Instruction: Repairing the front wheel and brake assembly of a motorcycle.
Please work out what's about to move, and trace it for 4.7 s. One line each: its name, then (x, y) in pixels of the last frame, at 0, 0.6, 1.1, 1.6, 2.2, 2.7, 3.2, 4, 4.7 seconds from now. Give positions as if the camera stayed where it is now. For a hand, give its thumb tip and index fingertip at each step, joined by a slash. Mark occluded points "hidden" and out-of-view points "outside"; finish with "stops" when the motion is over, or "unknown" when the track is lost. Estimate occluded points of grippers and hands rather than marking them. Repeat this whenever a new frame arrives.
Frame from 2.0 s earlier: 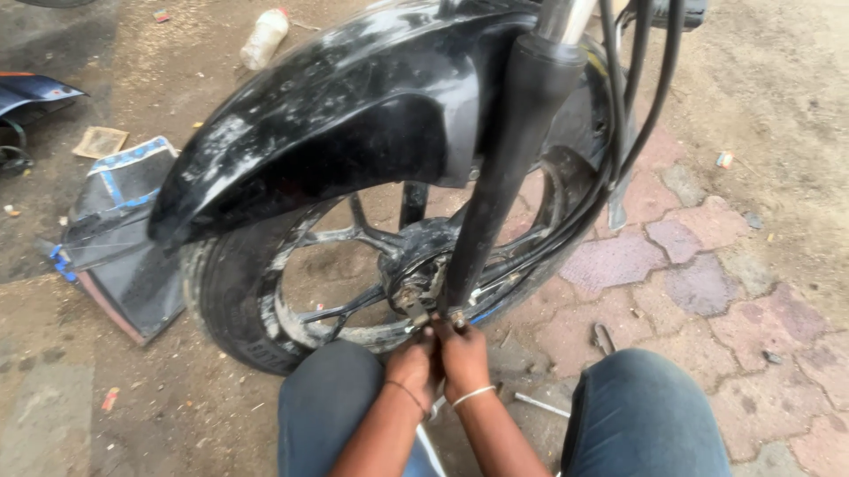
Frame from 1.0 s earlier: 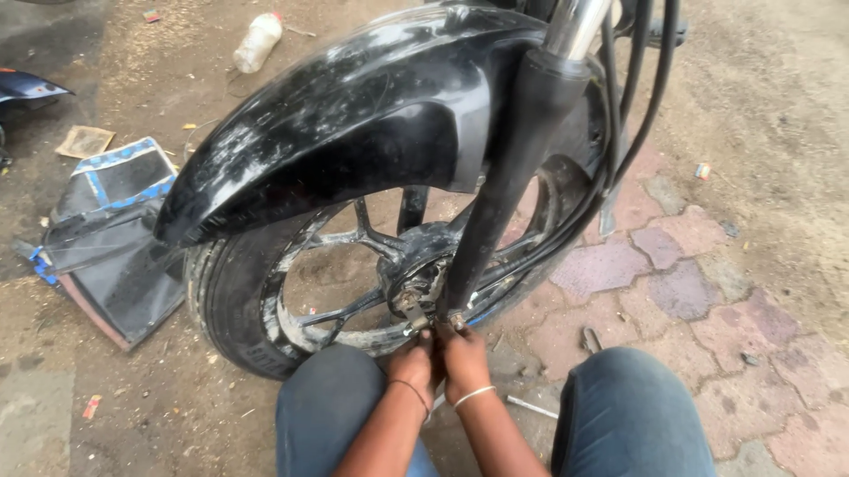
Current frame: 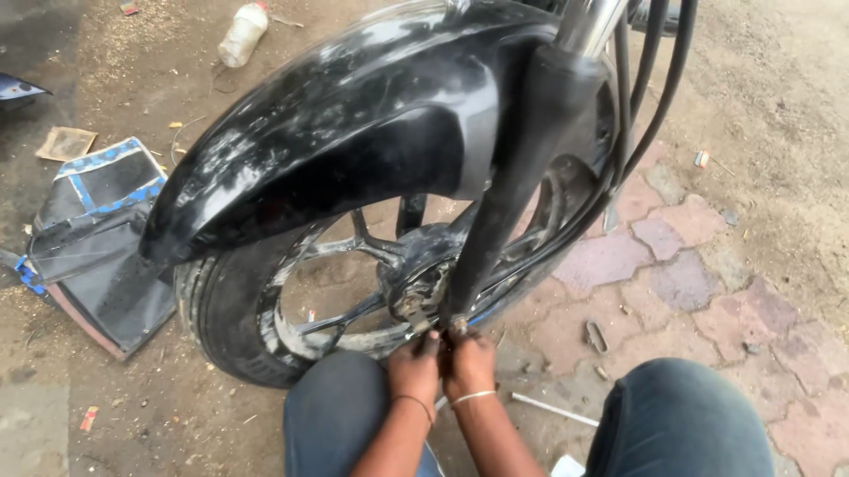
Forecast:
black brake cable with metal end rod: (499, 301) (497, 296) (500, 299) (498, 297) (510, 299) (508, 301) (511, 294) (512, 285) (513, 294)
left hand: (435, 333)/(443, 336) (442, 332)/(447, 331) (445, 331)/(454, 333) (443, 332)/(452, 334) (440, 335)/(454, 340) (446, 342)/(450, 341) (449, 333)/(452, 332) (454, 324)/(464, 324) (452, 328)/(458, 327)

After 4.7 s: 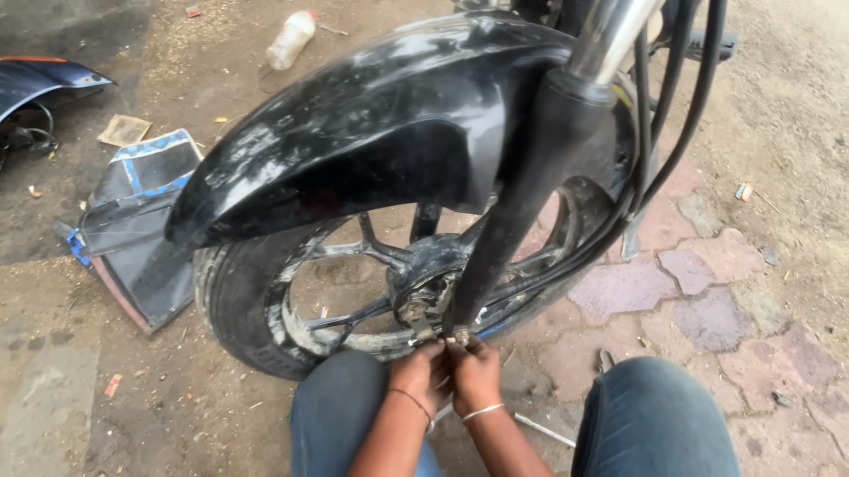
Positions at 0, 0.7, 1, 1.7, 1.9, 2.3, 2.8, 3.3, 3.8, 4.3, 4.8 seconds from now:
black brake cable with metal end rod: (504, 311) (496, 306) (500, 307) (498, 309) (496, 307) (495, 299) (498, 283) (498, 286) (504, 288) (494, 287) (478, 285)
left hand: (440, 341)/(447, 340) (435, 334)/(441, 336) (434, 331)/(443, 333) (430, 336)/(435, 335) (432, 334)/(438, 336) (432, 325)/(437, 325) (436, 311)/(442, 310) (439, 313)/(452, 311) (437, 313)/(442, 315) (435, 316)/(439, 311) (418, 312)/(416, 308)
right hand: (452, 339)/(447, 333) (446, 333)/(437, 332) (447, 329)/(440, 325) (449, 335)/(442, 329) (449, 331)/(442, 332) (448, 326)/(439, 319) (447, 310)/(442, 306) (451, 308)/(444, 306) (448, 313)/(442, 311) (459, 315)/(476, 303) (528, 373)/(539, 368)

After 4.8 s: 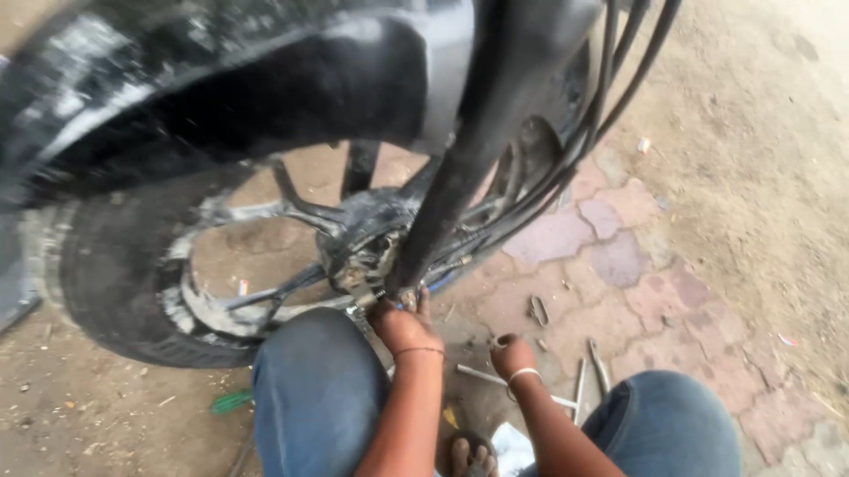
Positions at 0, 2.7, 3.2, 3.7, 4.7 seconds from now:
right hand: (491, 349)/(499, 343) (310, 299)/(316, 297) (311, 311)/(310, 302) (316, 310)/(315, 300) (405, 300)/(396, 290)

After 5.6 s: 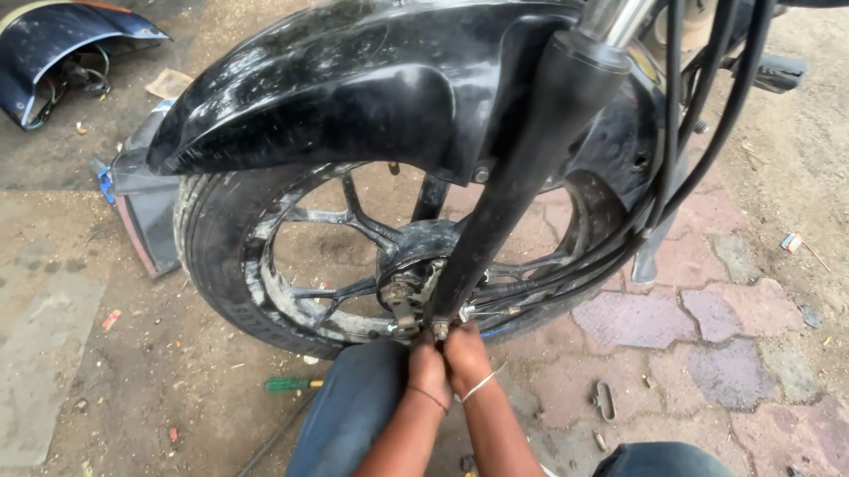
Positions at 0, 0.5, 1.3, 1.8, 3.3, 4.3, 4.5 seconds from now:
metal drum brake lever arm: (403, 315) (403, 315) (407, 313) (409, 309) (397, 283) (396, 273) (393, 273)
black brake cable with metal end rod: (501, 311) (502, 312) (505, 310) (506, 302) (497, 278) (494, 266) (493, 267)
left hand: (430, 331)/(446, 323) (430, 338)/(426, 324) (419, 339)/(415, 327) (412, 335)/(404, 323) (411, 313)/(407, 300) (416, 307)/(411, 285) (415, 306)/(409, 283)
right hand: (440, 325)/(429, 322) (433, 330)/(429, 324) (430, 328)/(427, 325) (433, 322)/(429, 320) (426, 298)/(424, 295) (430, 285)/(428, 294) (429, 286)/(427, 293)

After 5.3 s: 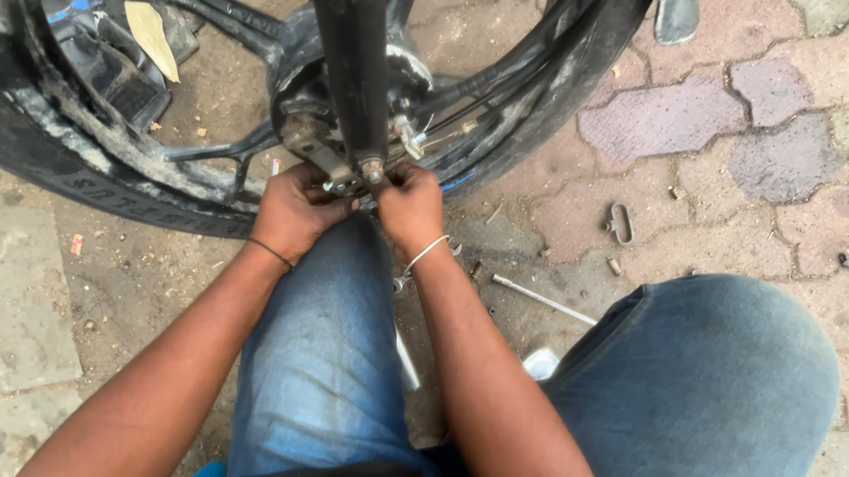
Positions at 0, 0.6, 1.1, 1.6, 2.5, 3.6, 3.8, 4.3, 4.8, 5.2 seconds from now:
metal drum brake lever arm: (325, 159) (334, 159) (330, 159) (342, 171) (349, 182) (352, 191) (361, 195) (382, 198) (386, 194) (387, 192)
black brake cable with metal end rod: (454, 133) (463, 129) (458, 141) (473, 134) (480, 139) (479, 155) (491, 160) (508, 163) stops
left hand: (352, 206)/(343, 177) (357, 206)/(350, 177) (355, 206)/(345, 182) (360, 213)/(354, 191) (361, 219)/(353, 198) (370, 226)/(360, 200) (378, 222)/(361, 203) (389, 231)/(373, 218) (388, 228)/(379, 203) (399, 234)/(384, 204)
right hand: (371, 175)/(375, 185) (386, 173)/(379, 176) (515, 113)/(495, 117) (603, 74)/(542, 70) (558, 98)/(526, 113) (558, 124)/(520, 136) (521, 121)/(514, 139) (518, 146)/(506, 141) (531, 151)/(520, 153) (529, 160)/(522, 158)

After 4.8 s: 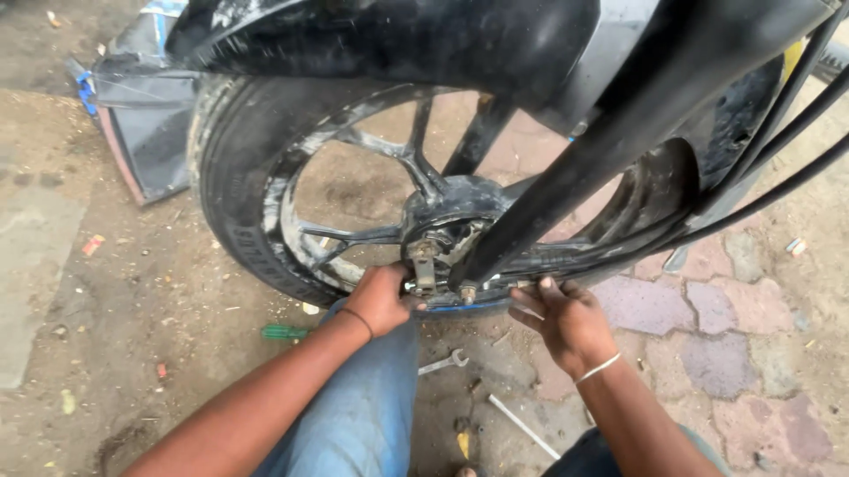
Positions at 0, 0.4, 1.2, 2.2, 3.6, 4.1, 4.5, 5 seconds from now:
metal drum brake lever arm: (424, 273) (424, 272) (429, 262) (432, 266) (417, 266) (425, 269) (424, 255) (432, 245)
black brake cable with metal end rod: (528, 282) (529, 279) (523, 273) (526, 274) (533, 260) (549, 263) (573, 254) (557, 247)
left hand: (419, 301)/(415, 278) (425, 308)/(417, 280) (424, 292)/(420, 266) (427, 293)/(422, 268) (412, 301)/(404, 277) (419, 299)/(408, 284) (412, 291)/(404, 271) (430, 284)/(423, 266)
right hand: (545, 277)/(536, 276) (542, 283)/(535, 279) (474, 281)/(471, 267) (470, 275)/(468, 267) (628, 250)/(572, 238) (628, 250)/(596, 198) (672, 237)/(609, 196) (543, 264)/(531, 267)

